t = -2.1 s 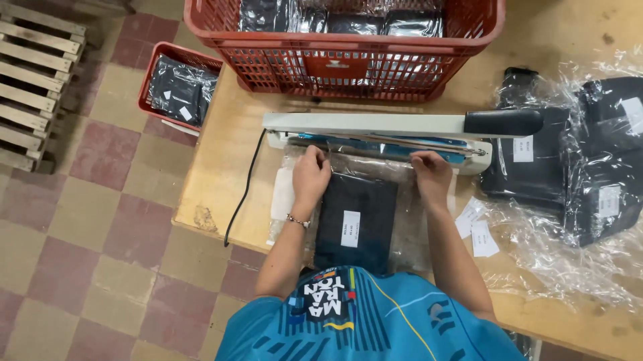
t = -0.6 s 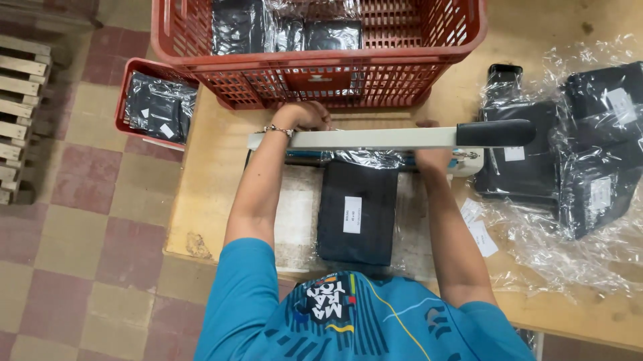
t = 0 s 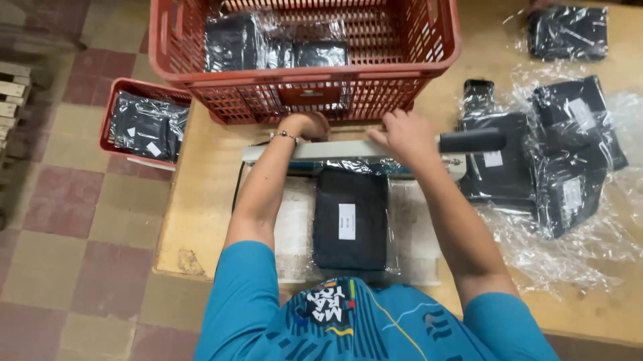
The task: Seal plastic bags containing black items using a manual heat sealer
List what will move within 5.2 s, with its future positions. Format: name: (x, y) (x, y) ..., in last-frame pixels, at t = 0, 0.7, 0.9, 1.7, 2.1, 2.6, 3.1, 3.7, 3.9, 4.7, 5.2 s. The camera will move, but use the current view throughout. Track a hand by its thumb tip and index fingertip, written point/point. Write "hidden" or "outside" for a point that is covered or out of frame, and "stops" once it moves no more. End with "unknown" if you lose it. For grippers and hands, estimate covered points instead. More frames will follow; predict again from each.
black item in clear bag with white label: (351, 219) (351, 220) (351, 220) (356, 216) stops
white heat sealer arm with black handle: (374, 147) (361, 158) (364, 159) (372, 159) (373, 161) (372, 160) stops
left hand: (326, 144)/(327, 140) (324, 138)/(320, 133) (319, 194)/(303, 198) (340, 201)/(325, 207) (360, 197)/(347, 199) (339, 200)/(331, 199) (339, 201)/(332, 200) (338, 202)/(330, 199) (338, 201)/(330, 198) (335, 201)/(329, 198) (349, 200)/(341, 197)
right hand: (367, 130)/(389, 127) (363, 153)/(382, 143) (364, 157)/(384, 143) (363, 155)/(383, 139) (362, 157)/(384, 138) (363, 156)/(383, 137) (363, 156)/(384, 139) (363, 157)/(384, 140) (362, 157)/(384, 139) (364, 156)/(382, 139) (365, 153)/(386, 147)

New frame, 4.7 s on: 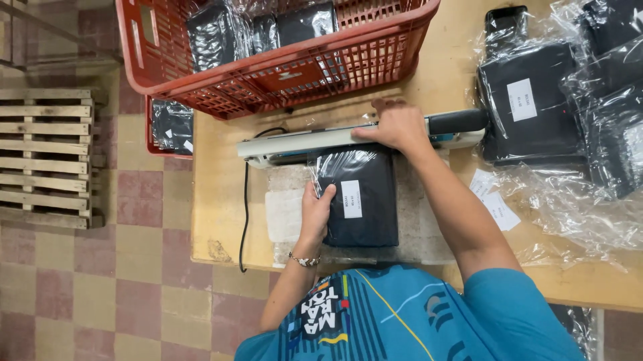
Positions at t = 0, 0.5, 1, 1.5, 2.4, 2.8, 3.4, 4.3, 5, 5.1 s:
black item in clear bag with white label: (359, 198) (358, 202) (353, 219) (353, 252) (462, 287) outside outside outside stops
black item in clear bag with white label: (615, 28) (615, 28) (615, 28) (615, 28) (615, 28) (615, 28) (615, 28) outside outside outside
left hand: (332, 184)/(326, 182) (344, 183)/(337, 180) (348, 209)/(338, 192) (339, 236)/(341, 214) (409, 261)/(414, 241) (478, 328)/(493, 306) (467, 268)/(463, 263) (622, 173)/(617, 171) outside outside
right hand: (353, 133)/(376, 109) (353, 130)/(381, 117) (384, 169)/(394, 155) (357, 180)/(365, 183) (501, 293)/(537, 254) outside/(484, 338) outside (549, 273)/(623, 268) outside outside

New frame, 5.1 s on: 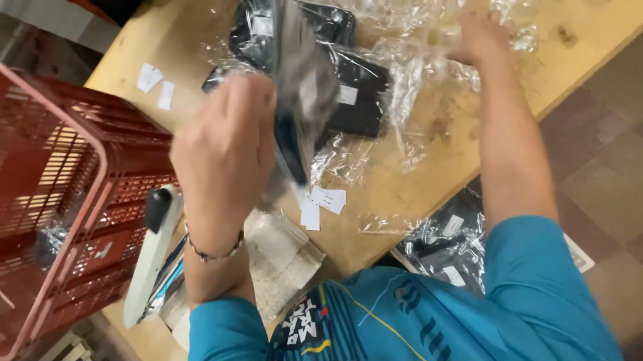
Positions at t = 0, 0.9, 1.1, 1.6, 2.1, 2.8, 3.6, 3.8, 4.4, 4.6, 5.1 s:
black item in clear bag with white label: (299, 90) (206, 325) (210, 337) (239, 309) (245, 299) (236, 288) (243, 259) (239, 260) (223, 276) (225, 274) (217, 279)
white heat sealer arm with black handle: (151, 256) (151, 256) (151, 256) (151, 256) (151, 256) (151, 256) (151, 256) (151, 256) (149, 242) (177, 231) (183, 233)
left hand: (255, 94)/(261, 104) (190, 339)/(166, 300) (178, 322)/(180, 308) (170, 274)/(174, 271) (175, 274)/(176, 272) (174, 276)/(167, 282) (171, 265)/(170, 268) (172, 268)/(167, 274) (172, 269)/(170, 281) (174, 267)/(174, 280) (171, 271)/(165, 283)
right hand: (446, 58)/(461, 20) (220, 302)/(204, 287) (208, 311)/(200, 295) (187, 249)/(196, 238) (210, 218)/(210, 217) (205, 206)/(207, 200) (227, 172)/(237, 171) (221, 170)/(230, 169) (128, 240)/(140, 224) (155, 223)/(180, 198) (172, 227)/(187, 199)

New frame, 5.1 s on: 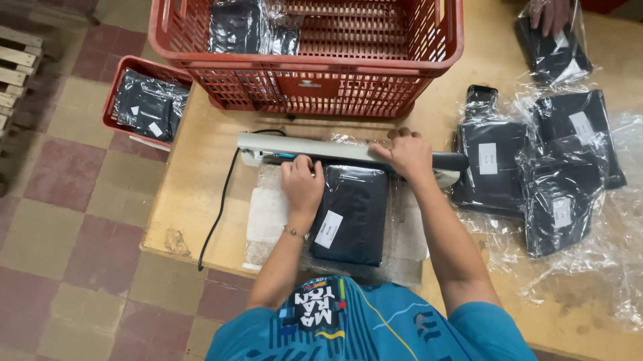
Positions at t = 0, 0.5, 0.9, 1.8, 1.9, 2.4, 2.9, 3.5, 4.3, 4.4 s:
left hand: (318, 164)/(311, 168) (319, 198)/(313, 203) (318, 195)/(312, 200) (353, 194)/(341, 196) (349, 194)/(338, 198) (346, 197)/(335, 200) (342, 192)/(334, 197) (337, 195)/(331, 201) (343, 199)/(333, 198) (343, 199)/(334, 198)

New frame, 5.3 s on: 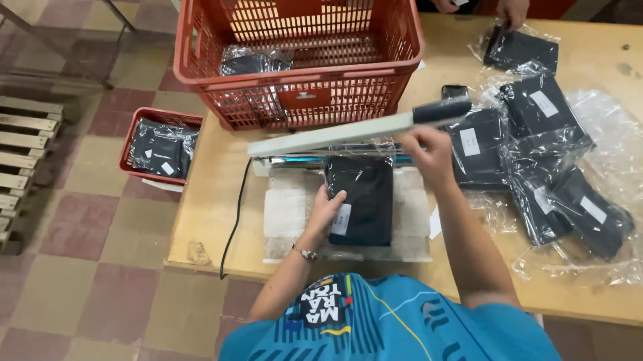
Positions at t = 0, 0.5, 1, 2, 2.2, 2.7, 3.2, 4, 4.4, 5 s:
black item in clear bag with white label: (360, 200) (344, 223) (329, 235) (327, 233) (328, 233) (334, 235) (354, 219) (355, 212) (357, 202) (357, 200)
white heat sealer arm with black handle: (360, 130) (360, 130) (360, 130) (360, 130) (360, 130) (360, 130) (360, 130) (360, 130) (360, 130) (360, 144)
left hand: (348, 193)/(341, 185) (328, 217)/(327, 202) (364, 242)/(364, 207) (371, 240)/(365, 204) (371, 241)/(366, 205) (346, 188)/(335, 172) (328, 164)/(320, 157) (384, 149)/(382, 148) (383, 141)/(377, 144) (378, 136)/(373, 138)
right hand: (398, 138)/(402, 149) (374, 172)/(375, 176) (354, 192)/(358, 192) (381, 204)/(389, 206) (381, 200)/(391, 204) (392, 202)/(398, 201) (383, 152)/(393, 158) (348, 188)/(364, 160) (356, 175)/(362, 162) (376, 134)/(398, 132)

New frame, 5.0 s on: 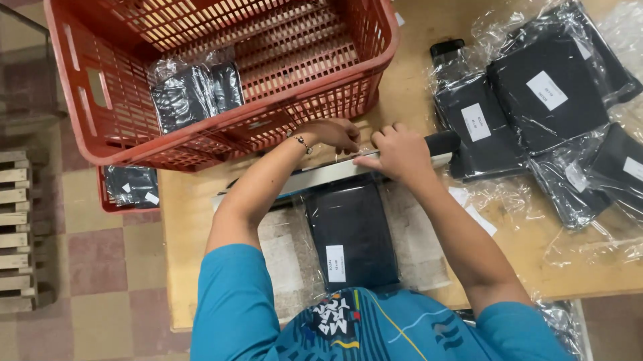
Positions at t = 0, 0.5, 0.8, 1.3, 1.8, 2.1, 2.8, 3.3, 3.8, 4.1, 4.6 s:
black item in clear bag with white label: (352, 236) (353, 235) (350, 239) (350, 241) (348, 253) (354, 262) outside (482, 354) stops
clear plastic offcut: hidden hidden hidden hidden (341, 142) (346, 174) (361, 257) (430, 290) (496, 322) (525, 264) outside
left hand: (359, 152)/(354, 152) (373, 160)/(369, 157) (371, 160)/(376, 160) (377, 156)/(371, 156) (351, 141)/(346, 136) (298, 243)/(291, 245) (355, 272)/(340, 287) (407, 301)/(408, 294) (491, 313)/(490, 303) (462, 284)/(461, 266) (393, 279)/(390, 270)
right hand: (355, 157)/(382, 144) (367, 175)/(390, 169) (358, 175)/(366, 179) (360, 178)/(364, 181) (372, 190)/(373, 186) (381, 209)/(380, 212) outside (475, 323)/(474, 320) (493, 342)/(516, 290) (537, 258)/(531, 243) outside

